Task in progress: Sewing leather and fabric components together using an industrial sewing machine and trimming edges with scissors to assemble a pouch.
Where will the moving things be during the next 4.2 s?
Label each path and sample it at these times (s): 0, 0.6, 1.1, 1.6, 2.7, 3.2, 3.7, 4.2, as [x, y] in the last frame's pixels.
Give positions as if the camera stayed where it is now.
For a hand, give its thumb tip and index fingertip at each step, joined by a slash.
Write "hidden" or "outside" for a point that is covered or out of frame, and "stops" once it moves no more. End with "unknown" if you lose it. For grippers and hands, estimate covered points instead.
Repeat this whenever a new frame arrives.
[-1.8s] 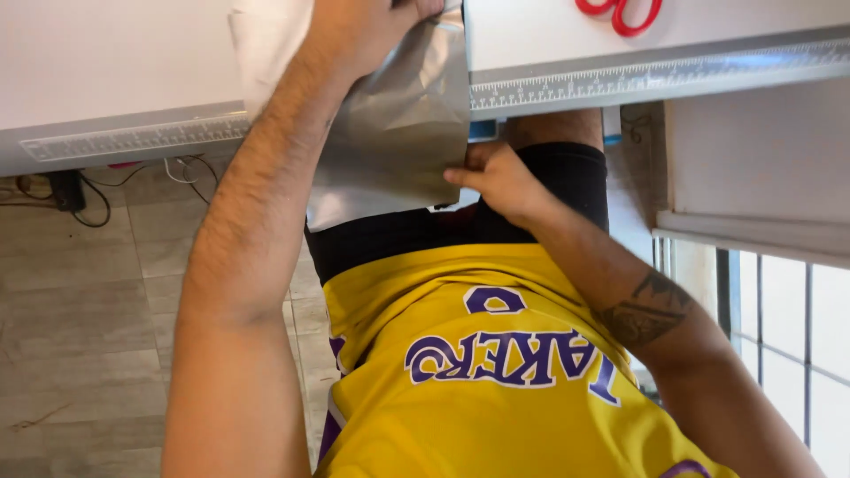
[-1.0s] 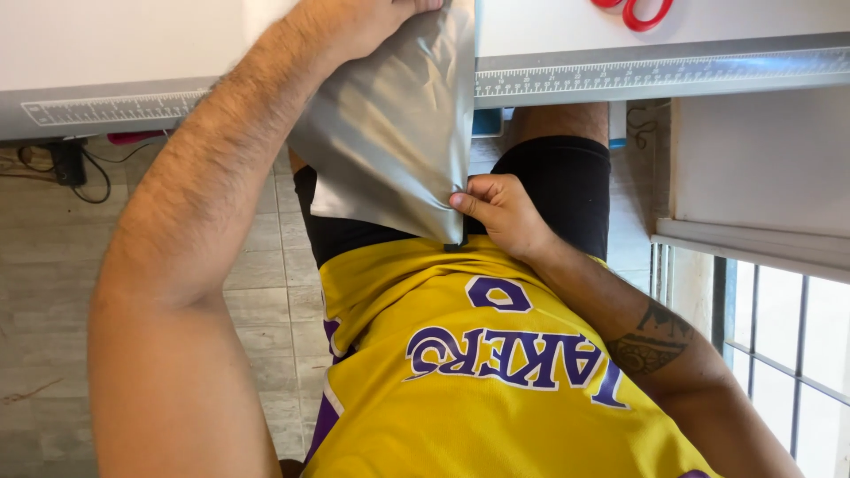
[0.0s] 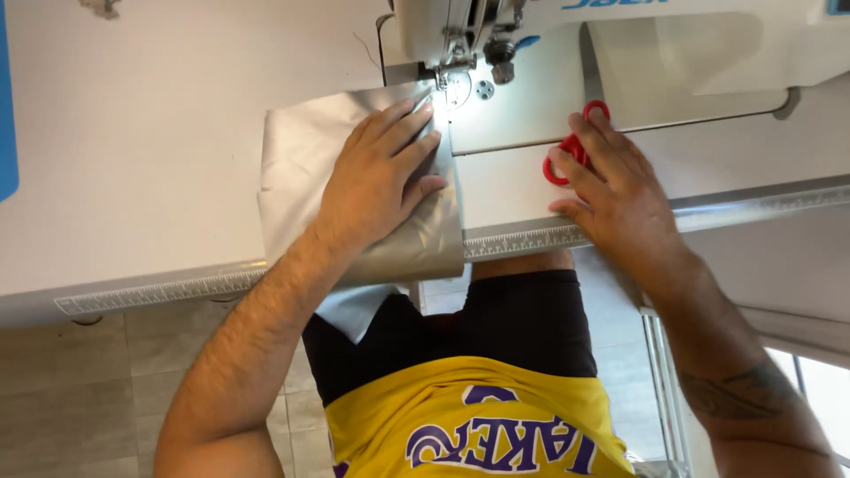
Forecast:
silver and black fabric pouch piece: [365, 206] [352, 181] [355, 176] [359, 177] [362, 175] [366, 170] [368, 172] [358, 168]
red-handled scissors: [588, 126] [621, 72] stops
left hand: [443, 179]/[437, 134] [461, 196]/[435, 129] [464, 215]/[437, 130] [472, 206]/[439, 129] [471, 207]/[441, 130] [468, 197]/[440, 123] [474, 207]/[444, 129] [476, 201]/[441, 134]
right hand: [548, 204]/[558, 151] [475, 130]/[490, 91] [478, 130]/[494, 86] [479, 130]/[494, 84] [485, 131]/[494, 94] [478, 135]/[484, 126] [466, 165]/[460, 154] [459, 162]/[458, 146]

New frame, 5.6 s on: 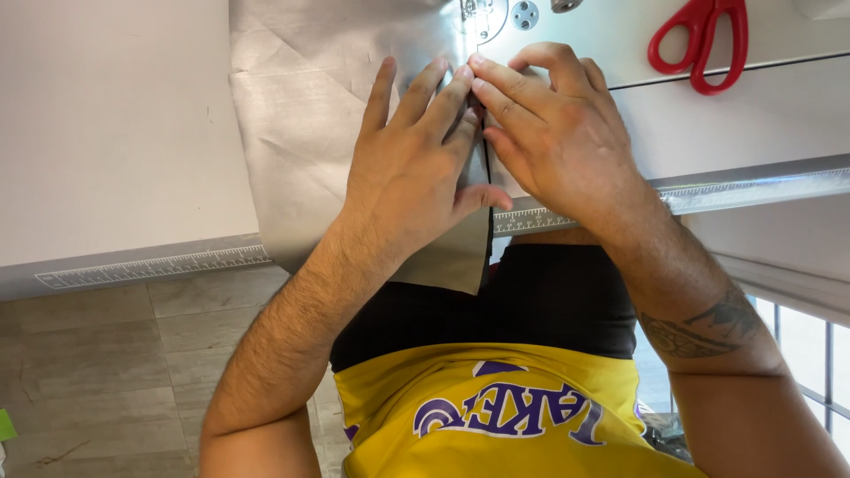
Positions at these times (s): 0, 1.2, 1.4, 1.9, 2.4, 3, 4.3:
silver and black fabric pouch piece: [352, 133] [420, 67] [314, 91] [344, 115] [344, 109] [351, 102] [345, 113]
right hand: [490, 125]/[474, 76] [455, 137]/[442, 113] [474, 126]/[444, 113] [489, 123]/[469, 108] [488, 120]/[468, 100] [528, 99]/[494, 83] [505, 105]/[482, 90]

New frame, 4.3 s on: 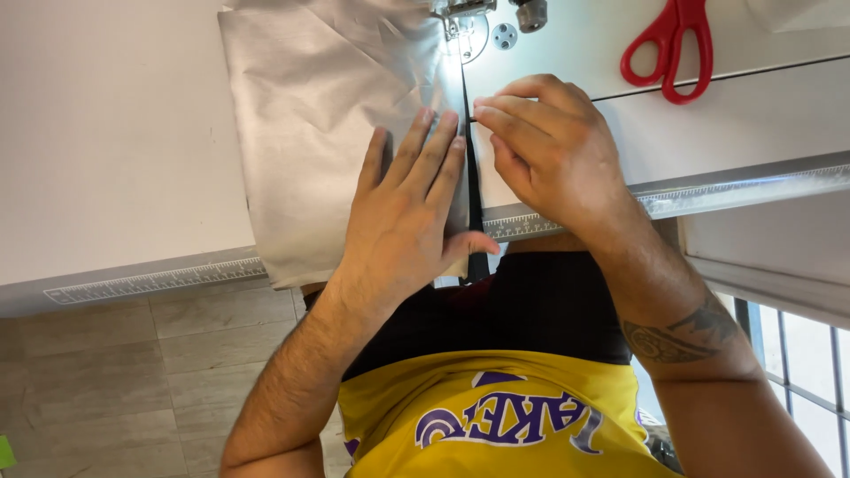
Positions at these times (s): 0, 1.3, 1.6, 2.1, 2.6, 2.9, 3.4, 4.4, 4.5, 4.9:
silver and black fabric pouch piece: [348, 133] [344, 114] [343, 117] [344, 104] [338, 84] [339, 85] [340, 71] [334, 49] stops
left hand: [507, 249]/[458, 141] [514, 232]/[457, 139] [507, 265]/[459, 167] [515, 268]/[468, 174] [511, 228]/[463, 131] [506, 251]/[460, 155] [513, 234]/[461, 140] [506, 209]/[456, 113] [502, 208]/[455, 112] [501, 193]/[453, 103]
right hand: [496, 121]/[475, 107] [481, 136]/[460, 98] [500, 119]/[479, 112] [475, 144]/[460, 132] [492, 122]/[471, 96] [514, 126]/[482, 123] [495, 131]/[460, 115] [511, 114]/[500, 76] [521, 105]/[522, 53] [505, 105]/[517, 39]

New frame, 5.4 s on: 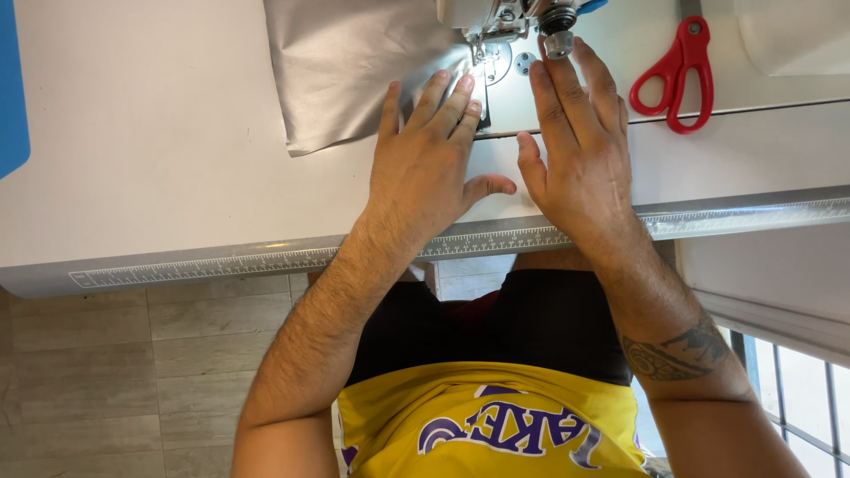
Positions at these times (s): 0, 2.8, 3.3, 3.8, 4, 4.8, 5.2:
silver and black fabric pouch piece: [365, 56] [270, 49] [214, 128] [239, 175] [271, 179] [272, 192] [278, 195]
red-handled scissors: [688, 48] [688, 48] [688, 48] [662, 87] [664, 87] [538, 235] [509, 234]
left hand: [519, 186]/[472, 101] [365, 169]/[367, 88] [364, 194]/[361, 149] [418, 212]/[393, 226] [427, 202]/[424, 210] [438, 165]/[428, 174] [440, 174]/[443, 172]

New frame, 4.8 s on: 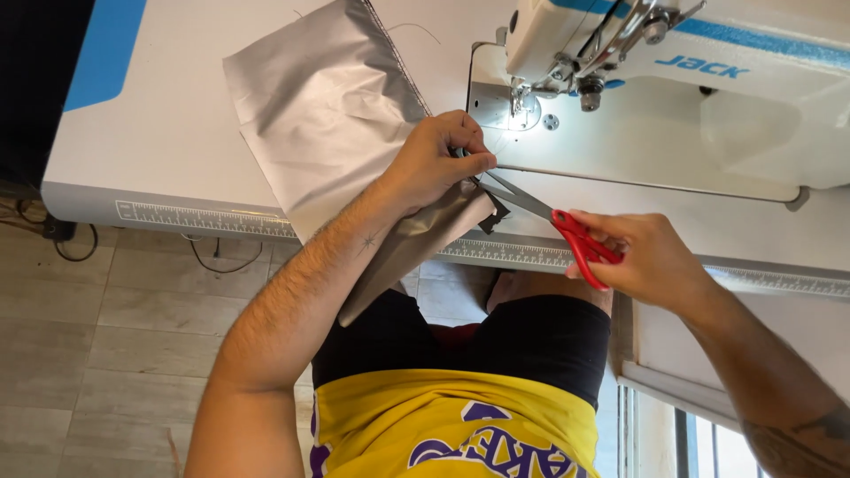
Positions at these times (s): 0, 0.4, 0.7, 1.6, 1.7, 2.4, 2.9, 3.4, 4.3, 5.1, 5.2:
silver and black fabric pouch piece: [356, 153] [360, 156] [359, 156] [341, 231] [341, 231] [365, 208] [364, 199] [368, 199] hidden [409, 134] [422, 159]
red-handled scissors: [568, 226] [546, 219] [551, 220] [492, 320] [484, 319] [443, 257] [466, 255] [444, 261] [680, 144] stops
left hand: [496, 161]/[487, 166] [496, 168]/[497, 169] [491, 148]/[492, 149] [441, 196]/[452, 122] [442, 189]/[449, 128] [417, 159]/[411, 153] [404, 155]/[393, 144] [397, 148]/[388, 143] unknown
right hand: [571, 279]/[567, 212] [556, 260]/[547, 204] [565, 263]/[558, 207] [494, 360]/[491, 317] [484, 356]/[477, 317] [458, 281]/[432, 271] [474, 289]/[453, 283] [446, 299]/[434, 280] [688, 182]/[695, 159] [458, 251]/[483, 165] [501, 217]/[496, 180]

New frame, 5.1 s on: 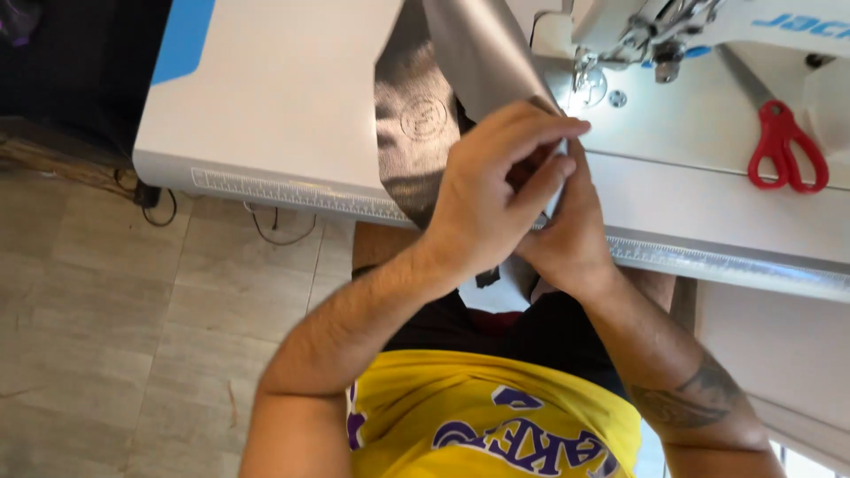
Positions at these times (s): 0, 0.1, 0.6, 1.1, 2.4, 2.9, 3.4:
silver and black fabric pouch piece: [458, 100] [470, 126] [520, 237] [555, 326] [543, 292] [542, 320] [536, 297]
left hand: [548, 149]/[564, 120] [524, 158]/[523, 102] [457, 129]/[481, 65] [437, 305]/[431, 313] [527, 364]/[511, 355] [558, 150]/[568, 115] unknown
right hand: [502, 224]/[534, 134] [550, 191]/[547, 151] [622, 312]/[609, 279] [670, 280]/[639, 269] [599, 370]/[564, 371] [586, 384]/[556, 387] [595, 332]/[558, 335]

